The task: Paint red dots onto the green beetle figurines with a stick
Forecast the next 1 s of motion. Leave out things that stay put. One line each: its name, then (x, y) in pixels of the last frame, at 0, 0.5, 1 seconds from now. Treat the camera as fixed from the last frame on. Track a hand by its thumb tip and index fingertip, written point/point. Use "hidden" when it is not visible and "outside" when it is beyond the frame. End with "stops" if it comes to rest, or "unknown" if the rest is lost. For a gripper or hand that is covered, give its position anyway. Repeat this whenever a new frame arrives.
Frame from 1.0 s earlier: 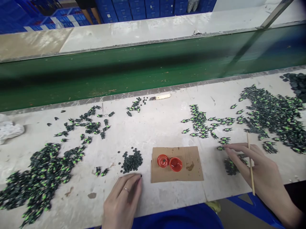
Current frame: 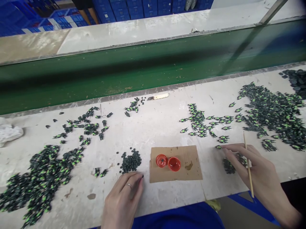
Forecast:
thin wooden stick: (249, 164) (251, 188) (208, 169)
left hand: (139, 181)/(141, 178) (126, 187)/(141, 183) (145, 182)/(151, 186)
right hand: (226, 152)/(223, 151) (218, 164)/(215, 166) (188, 163)/(189, 174)

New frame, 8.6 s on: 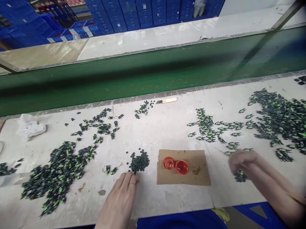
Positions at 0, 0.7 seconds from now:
thin wooden stick: (258, 174) (212, 175)
left hand: (126, 186)/(137, 185) (168, 188)/(174, 192)
right hand: (237, 162)/(232, 169) (193, 168)/(189, 177)

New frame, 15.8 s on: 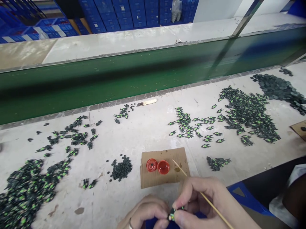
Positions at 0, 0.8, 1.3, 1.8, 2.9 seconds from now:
thin wooden stick: (203, 195) (242, 158) (221, 141) (233, 149) (227, 158)
green and black beetle figurine: (172, 216) (214, 150) (209, 147) (203, 144) (203, 144)
right hand: (168, 223)/(173, 213) (214, 150)/(215, 149) (204, 134)/(205, 134) (214, 143)/(212, 141) (221, 147)/(209, 144)

